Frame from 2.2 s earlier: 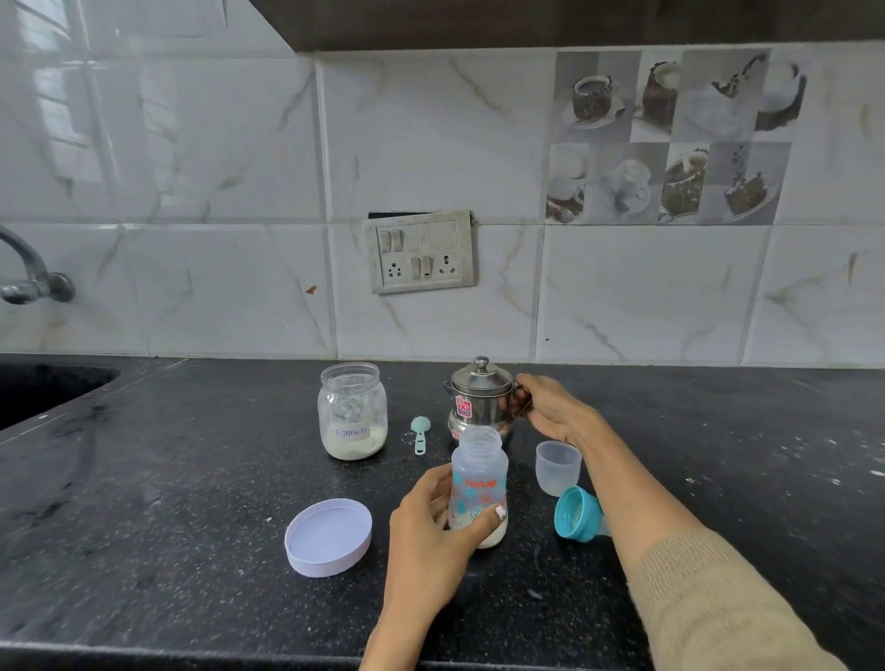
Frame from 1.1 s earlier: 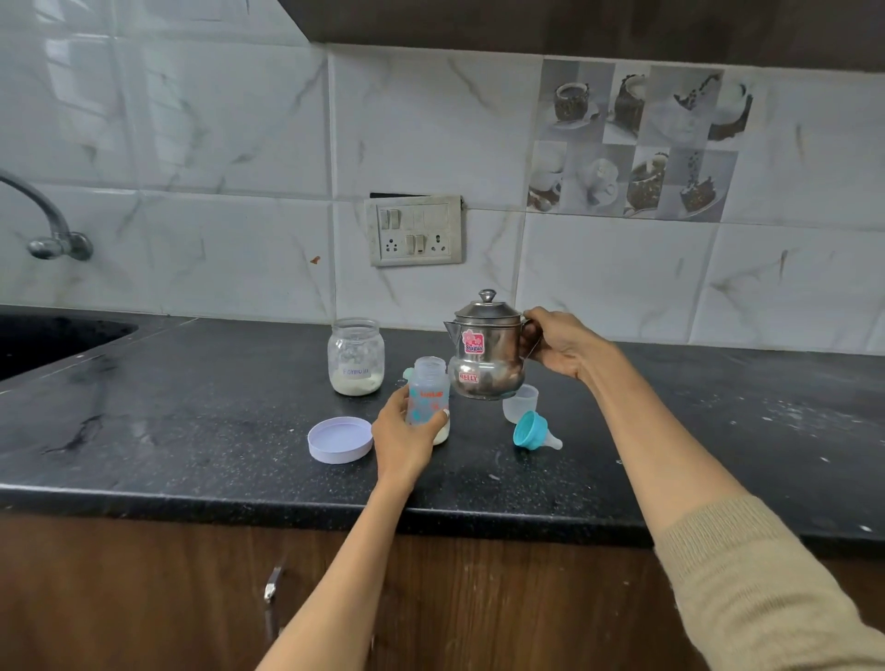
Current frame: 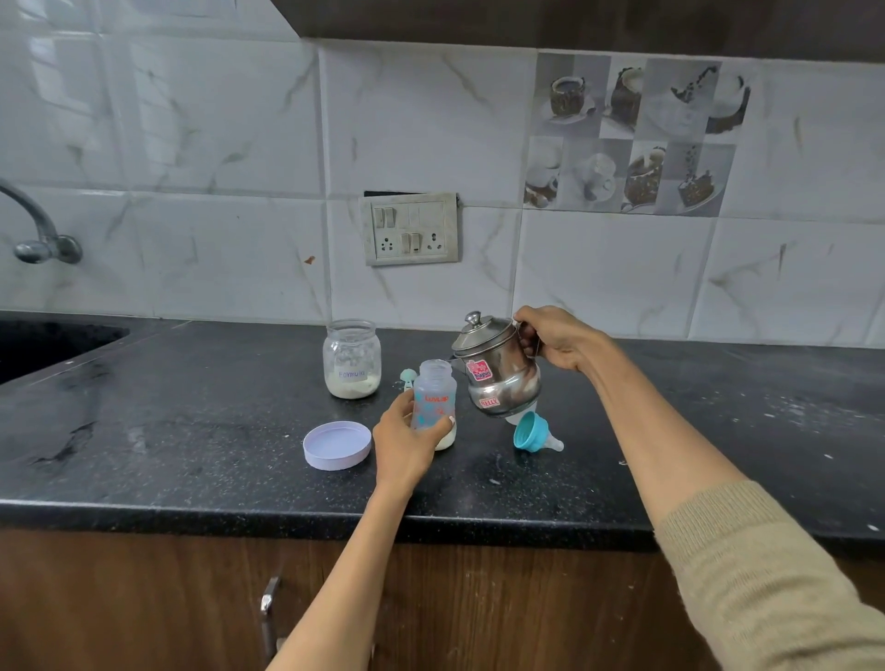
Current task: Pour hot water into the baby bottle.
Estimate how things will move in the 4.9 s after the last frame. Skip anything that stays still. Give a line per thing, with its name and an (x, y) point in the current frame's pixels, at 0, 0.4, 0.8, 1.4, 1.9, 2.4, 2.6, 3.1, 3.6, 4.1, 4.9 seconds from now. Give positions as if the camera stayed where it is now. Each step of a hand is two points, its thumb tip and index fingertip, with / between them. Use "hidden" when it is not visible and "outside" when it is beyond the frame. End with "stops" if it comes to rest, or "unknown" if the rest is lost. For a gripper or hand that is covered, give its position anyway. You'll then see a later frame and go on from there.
steel kettle with lid: (496, 365) (498, 360) (499, 355) (500, 353) (501, 351) stops
right hand: (515, 322)/(518, 327) (512, 311)/(520, 315) (507, 305)/(517, 310) (506, 303)/(515, 308) (505, 300)/(514, 307) (505, 300)/(516, 303) (504, 301)/(515, 304) (504, 299)/(515, 300) stops

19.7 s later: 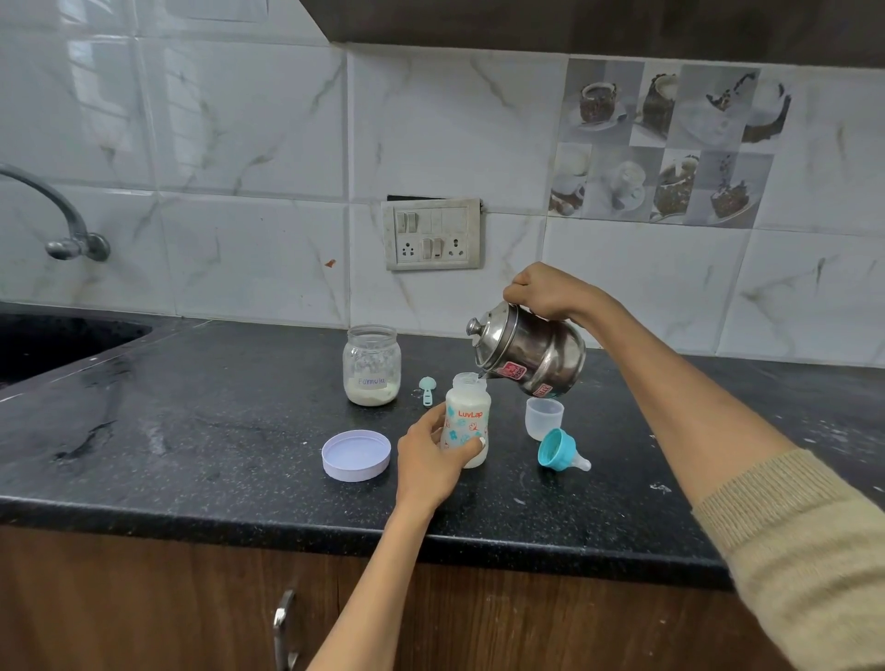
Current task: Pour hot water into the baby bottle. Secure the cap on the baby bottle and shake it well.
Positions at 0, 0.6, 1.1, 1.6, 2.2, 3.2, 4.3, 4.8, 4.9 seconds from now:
steel kettle with lid: (530, 351) (529, 357) (513, 353) (487, 340) (475, 360) (485, 368) stops
teal bottle cap with nipple: (560, 451) (560, 451) (560, 451) (560, 451) (560, 451) (560, 451) (560, 451) (515, 415) (507, 409)
left hand: (481, 442)/(447, 402) (483, 441)/(450, 402) (481, 442)/(448, 401) (481, 443)/(447, 402) (481, 445)/(452, 400) (483, 444)/(449, 405) (468, 423)/(465, 394) unknown
right hand: (511, 298)/(531, 293) (520, 299)/(540, 297) (528, 303)/(540, 307) (522, 317)/(520, 317) (507, 345)/(505, 345) (525, 322)/(522, 322) (468, 428)/(483, 409) unknown

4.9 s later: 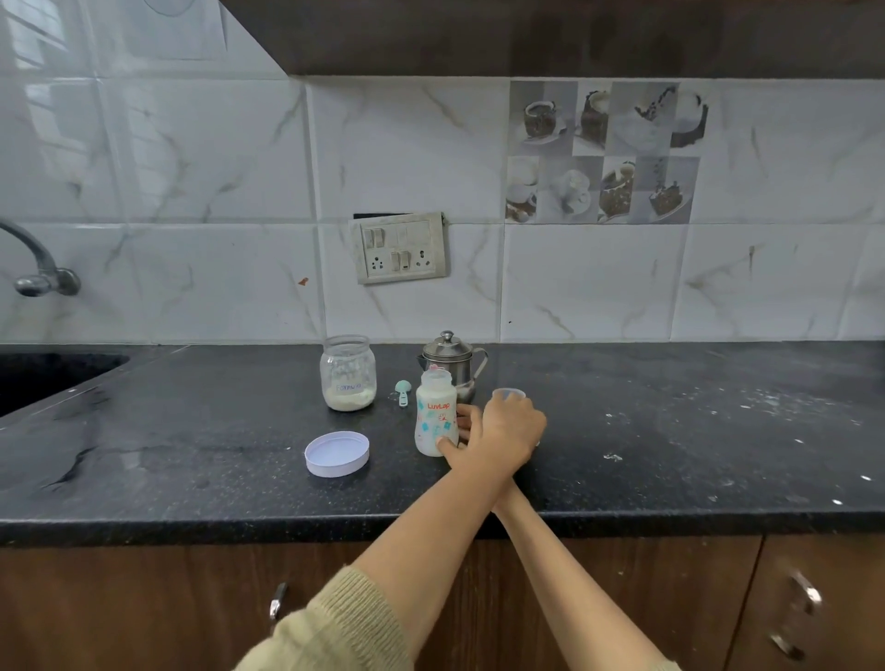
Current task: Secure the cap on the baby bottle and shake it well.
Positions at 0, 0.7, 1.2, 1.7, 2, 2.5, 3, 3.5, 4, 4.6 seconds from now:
teal bottle cap with nipple: (474, 401) (425, 367) (436, 370) (434, 368) (436, 372) (437, 375) (436, 373) (436, 372) (445, 371) (436, 375)

